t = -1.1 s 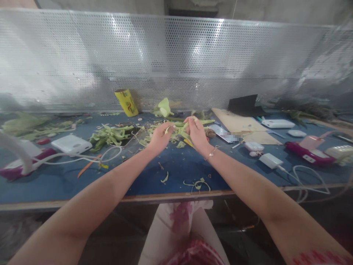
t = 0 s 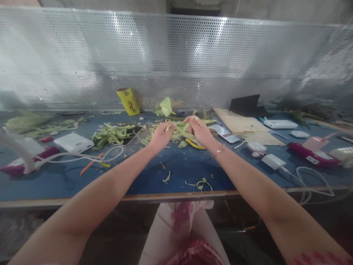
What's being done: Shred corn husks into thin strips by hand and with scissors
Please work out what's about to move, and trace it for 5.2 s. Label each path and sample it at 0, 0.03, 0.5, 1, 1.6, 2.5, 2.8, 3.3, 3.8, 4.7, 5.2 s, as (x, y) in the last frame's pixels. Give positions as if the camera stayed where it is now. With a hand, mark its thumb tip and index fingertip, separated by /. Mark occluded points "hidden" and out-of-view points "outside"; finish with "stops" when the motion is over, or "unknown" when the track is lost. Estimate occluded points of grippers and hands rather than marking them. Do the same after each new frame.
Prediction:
pale green corn husk piece: (178, 126) (178, 126) (176, 124) (176, 127) (169, 129) (172, 137) (173, 139) (175, 133) (174, 133) (172, 124) (173, 127)
left hand: (175, 125)/(174, 131) (176, 126)/(174, 131) (166, 121)/(171, 125) (180, 128)/(177, 126) (173, 123)/(172, 127) (176, 133)/(175, 137) (177, 138)/(178, 140) (177, 135)/(177, 127) (173, 135)/(176, 130) (171, 128)/(170, 124) (176, 127)/(175, 133)
right hand: (190, 117)/(184, 124) (189, 117)/(184, 124) (188, 121)/(184, 124) (183, 125)/(182, 127) (177, 136)/(176, 123) (173, 139)/(171, 139) (174, 140)/(171, 130) (178, 134)/(176, 135) (177, 134)/(177, 134) (176, 137)/(174, 137) (177, 138)/(173, 140)

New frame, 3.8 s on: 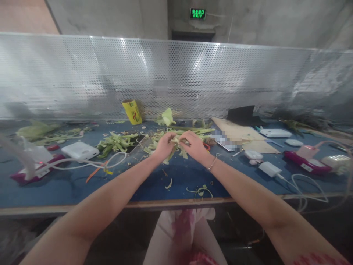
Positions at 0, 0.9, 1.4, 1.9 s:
pale green corn husk piece: (176, 141) (175, 133) stops
left hand: (175, 143)/(177, 139) (173, 137)/(172, 133) (178, 136)/(177, 142) (177, 137)/(176, 141)

